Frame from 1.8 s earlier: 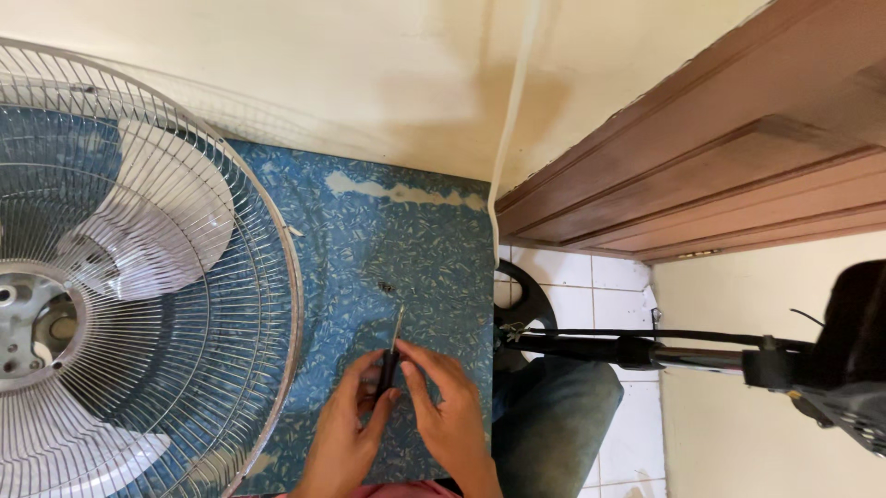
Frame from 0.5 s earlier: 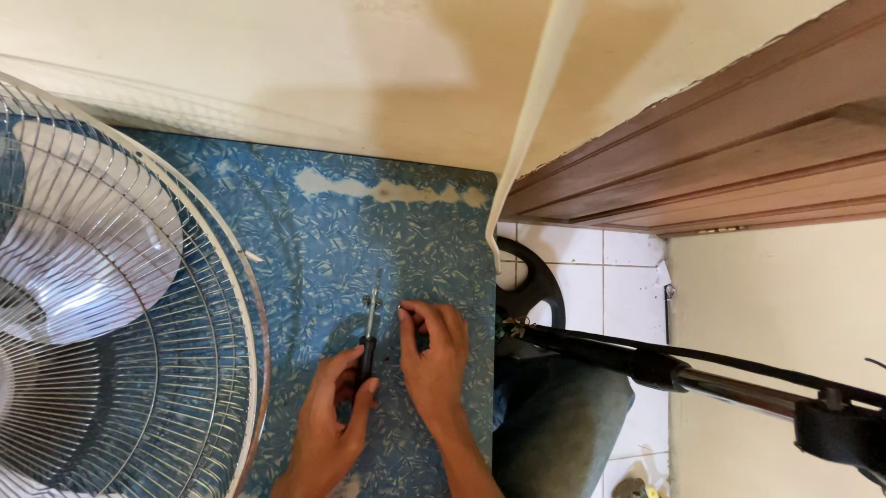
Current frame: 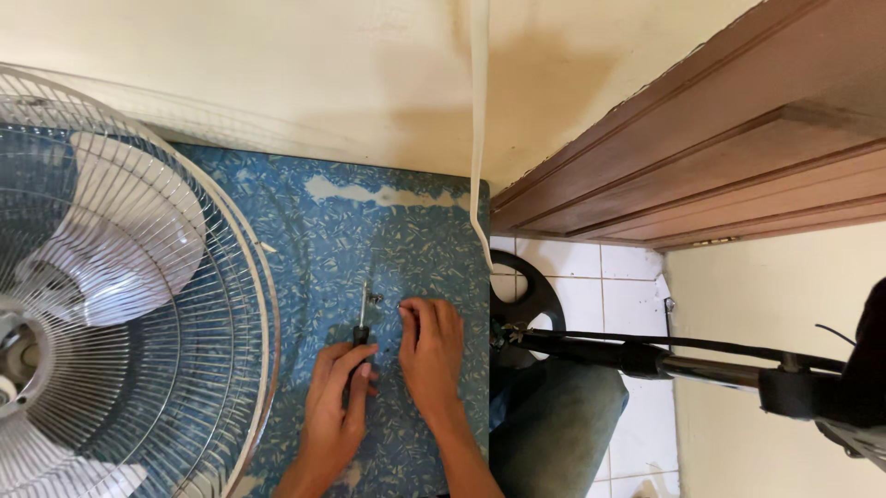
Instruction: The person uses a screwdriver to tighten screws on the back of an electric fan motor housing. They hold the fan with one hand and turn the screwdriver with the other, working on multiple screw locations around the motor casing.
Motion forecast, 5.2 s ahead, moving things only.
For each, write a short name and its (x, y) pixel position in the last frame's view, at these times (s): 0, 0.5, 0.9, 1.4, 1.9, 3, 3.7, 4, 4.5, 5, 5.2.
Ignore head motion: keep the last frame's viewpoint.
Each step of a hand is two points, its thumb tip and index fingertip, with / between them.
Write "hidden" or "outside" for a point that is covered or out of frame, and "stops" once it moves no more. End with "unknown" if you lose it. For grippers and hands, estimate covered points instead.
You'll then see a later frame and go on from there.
black-handled screwdriver: (361, 328) (380, 349) (429, 431) (475, 486) (484, 459) (547, 453) (649, 380) (707, 361) (733, 366) (717, 363) (722, 356)
small silver screw: (400, 304) (424, 364) (483, 477) outside outside outside (701, 472) (754, 446) (769, 429) (779, 436) (779, 434)
black fan motor housing on stand: (867, 380) (867, 380) (867, 380) (867, 380) (867, 380) (867, 380) (867, 380) (867, 380) outside stops
left hand: (363, 371)/(373, 350) (395, 397)/(399, 386) (471, 480)/(470, 467) outside outside (549, 489)/(549, 463) (675, 392)/(659, 401) (743, 382)/(740, 366) (758, 397)/(757, 373) (751, 411)/(750, 373) (756, 416)/(755, 360)
right hand: (403, 311)/(406, 306) (427, 370)/(422, 363) (491, 482)/(483, 471) outside outside outside (711, 473)/(715, 463) (748, 453)/(765, 446) (764, 442)/(784, 442) (774, 450)/(790, 446) (777, 449)/(790, 444)

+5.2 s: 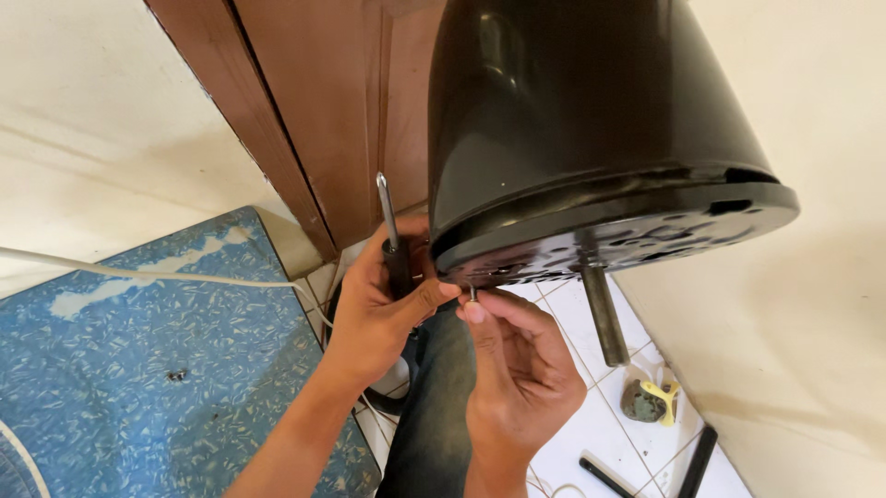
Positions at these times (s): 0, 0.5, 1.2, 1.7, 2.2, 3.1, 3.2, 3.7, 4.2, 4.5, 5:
black-handled screwdriver: (395, 248) (393, 246) (395, 249) (391, 245) (404, 235) (386, 220) (385, 224) (381, 235) (384, 248) (390, 265) (384, 280)
small silver screw: (472, 293) (473, 295) (475, 294) (473, 290) (475, 291) (467, 312) (468, 314) (467, 313) (471, 314) (472, 315) (472, 308)
black fan motor housing on stand: (592, 136) (594, 138) (596, 139) (592, 140) (597, 137) (598, 130) (602, 135) (589, 135) (580, 136) (569, 137) (563, 135)
left hand: (454, 287)/(440, 230) (459, 291)/(444, 233) (459, 291)/(443, 240) (456, 288)/(443, 228) (448, 257)/(441, 181) (443, 260)/(421, 159) (443, 263)/(419, 158) (438, 260)/(413, 159) (442, 271)/(430, 214) (447, 275)/(437, 253) (438, 289)/(431, 279)
right hand: (476, 309)/(488, 296) (476, 308)/(490, 298) (477, 303)/(484, 295) (478, 301)/(481, 294) (475, 304)/(486, 296) (473, 318)/(490, 297) (475, 318)/(491, 295) (473, 313)/(492, 306) (477, 316)/(499, 307) (478, 316)/(505, 309) (473, 309)/(496, 307)

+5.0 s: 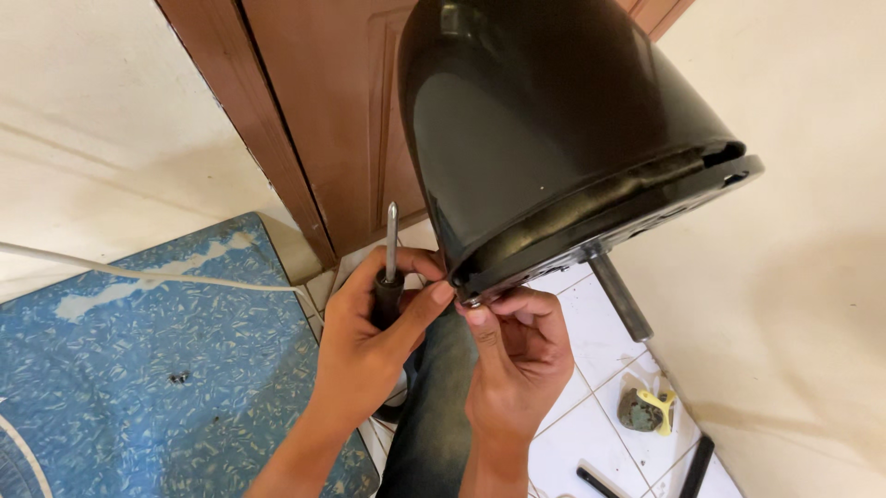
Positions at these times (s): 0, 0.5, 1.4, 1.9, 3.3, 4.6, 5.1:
black-handled screwdriver: (390, 279) (400, 299) (414, 356) (431, 379) (448, 379) (467, 379) (486, 372)
black fan motor housing on stand: (558, 141) (552, 135) (553, 141) (551, 141) (539, 137) stops
left hand: (442, 288)/(435, 279) (439, 306)/(434, 291) (415, 360)/(434, 341) (432, 385)/(445, 361) (437, 374)/(465, 370) (462, 382)/(481, 372) (458, 356)/(472, 356)
right hand: (475, 307)/(497, 304) (474, 305)/(489, 299) (498, 335)/(489, 311) (565, 368)/(489, 313) (495, 417)/(500, 386) (458, 446)/(492, 409) (489, 435)/(517, 405)

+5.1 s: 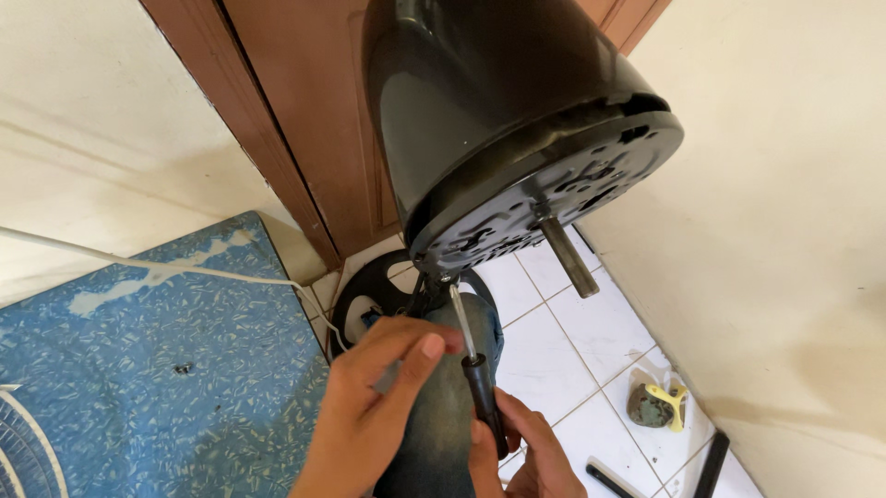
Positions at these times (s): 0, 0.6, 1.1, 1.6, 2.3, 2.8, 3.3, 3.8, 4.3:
black-handled screwdriver: (473, 361) (478, 367) (491, 372) (494, 370) (489, 370) (489, 373) (487, 375) (487, 374) (480, 372)
black fan motor housing on stand: (509, 127) (519, 129) (521, 131) (526, 133) stops
left hand: (434, 338)/(451, 340) (422, 285)/(425, 278) (423, 277)/(445, 285) (424, 279)/(443, 296) (419, 263)/(422, 300) (422, 268)/(426, 301) (424, 272)/(423, 309) (423, 272)/(433, 303) (423, 275)/(441, 294)
right hand: (476, 423)/(503, 392) (482, 431)/(505, 405) (497, 425)/(532, 402) (521, 414)/(527, 388) (489, 395)/(515, 382) (506, 391)/(497, 392) (475, 391)/(502, 382) (484, 387)/(488, 384) (495, 382)/(464, 403)

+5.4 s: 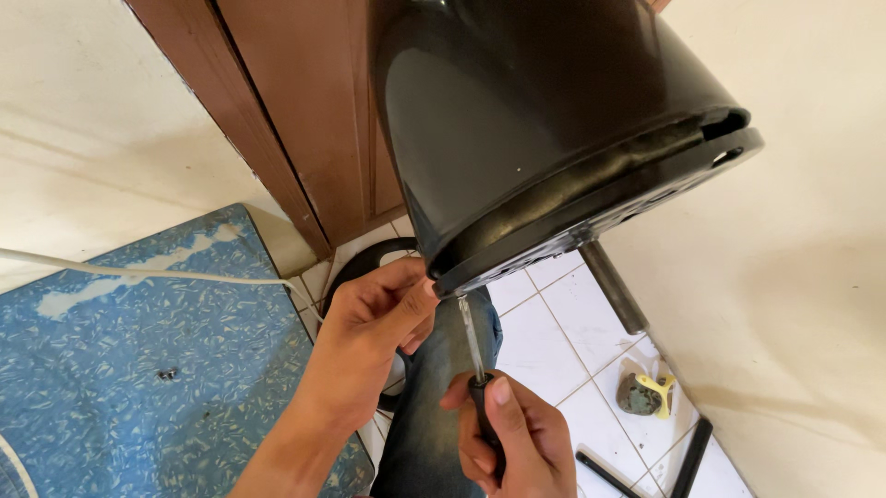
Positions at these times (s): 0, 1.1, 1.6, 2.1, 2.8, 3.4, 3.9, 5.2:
small silver screw: (461, 296) (461, 291) (461, 287) (460, 286) (456, 282) stops
left hand: (432, 284)/(442, 302) (434, 278)/(449, 297) (435, 277)/(450, 292) (453, 326)/(466, 327) (467, 341)/(478, 337) (469, 332)/(465, 340) (461, 327)/(469, 334) (467, 355)/(479, 361)
right hand: (502, 379)/(453, 402) (493, 382)/(473, 372) (514, 373)/(459, 387) (515, 374)/(489, 347) (485, 418)/(510, 399) (487, 409)/(505, 392) (478, 411)/(508, 397) (488, 415)/(488, 397)

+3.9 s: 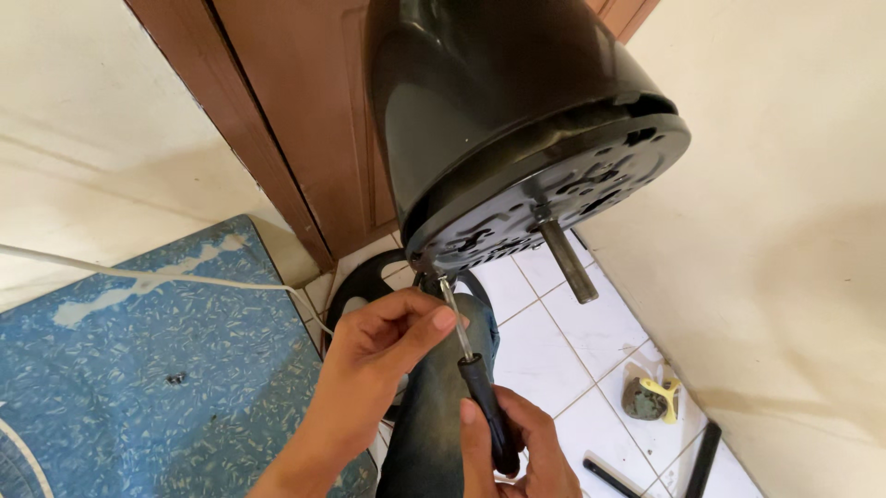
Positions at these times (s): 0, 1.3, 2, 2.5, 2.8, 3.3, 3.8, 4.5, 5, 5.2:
left hand: (449, 317)/(458, 325) (455, 344)/(468, 351) (456, 341)/(474, 350) (453, 341)/(475, 350) (456, 337)/(484, 344) (453, 342)/(466, 349) (457, 341)/(459, 349) (451, 336)/(464, 350) stops
right hand: (471, 402)/(501, 388) (481, 406)/(483, 391) (471, 410)/(499, 395) (465, 411)/(501, 393) (467, 409)/(511, 385) (464, 409)/(485, 411) (471, 410)/(483, 419) (483, 419)/(493, 443) (500, 416)/(461, 446) (488, 408)/(468, 428)

